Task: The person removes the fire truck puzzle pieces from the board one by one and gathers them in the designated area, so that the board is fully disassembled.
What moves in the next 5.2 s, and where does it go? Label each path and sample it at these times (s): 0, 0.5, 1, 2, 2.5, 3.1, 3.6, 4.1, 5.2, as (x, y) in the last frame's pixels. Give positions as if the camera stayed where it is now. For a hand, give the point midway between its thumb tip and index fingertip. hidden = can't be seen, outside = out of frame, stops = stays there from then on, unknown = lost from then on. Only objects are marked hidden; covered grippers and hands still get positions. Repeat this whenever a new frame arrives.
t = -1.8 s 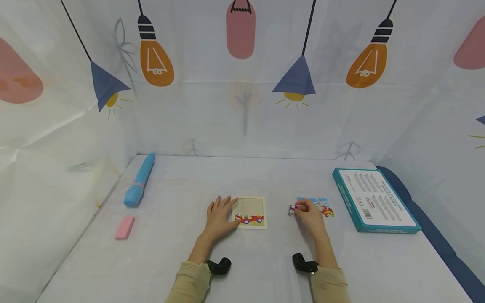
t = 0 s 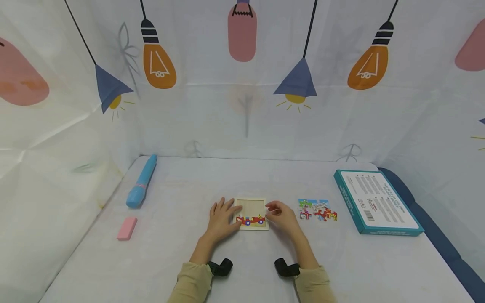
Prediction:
puzzle piece with red truck front and wheel: (261, 221) (261, 221) (261, 220) (263, 217) (292, 212) (315, 218) (326, 222) stops
left hand: (241, 217) (245, 224) stops
right hand: (268, 213) (260, 223) (262, 226) (265, 218) (293, 212) (322, 219) (333, 224) (334, 224) (267, 212)

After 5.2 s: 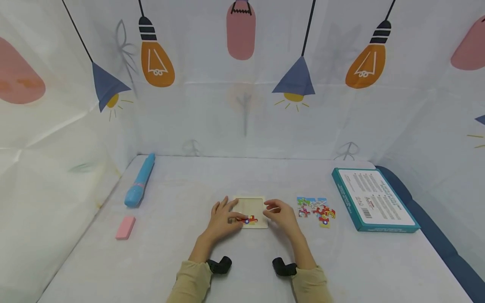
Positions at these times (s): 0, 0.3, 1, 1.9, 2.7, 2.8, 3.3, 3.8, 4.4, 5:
puzzle piece with red truck middle and blue wheel: (249, 220) (249, 220) (250, 219) (274, 210) (309, 218) stops
left hand: (244, 223) (243, 216) (240, 212) (240, 214) (241, 215) (240, 215) (240, 215) (240, 215) (238, 212) (241, 217)
right hand: (266, 210) (256, 214) (251, 224) (277, 213) (315, 221) (316, 222) (317, 220) (293, 208) (260, 211) (241, 220)

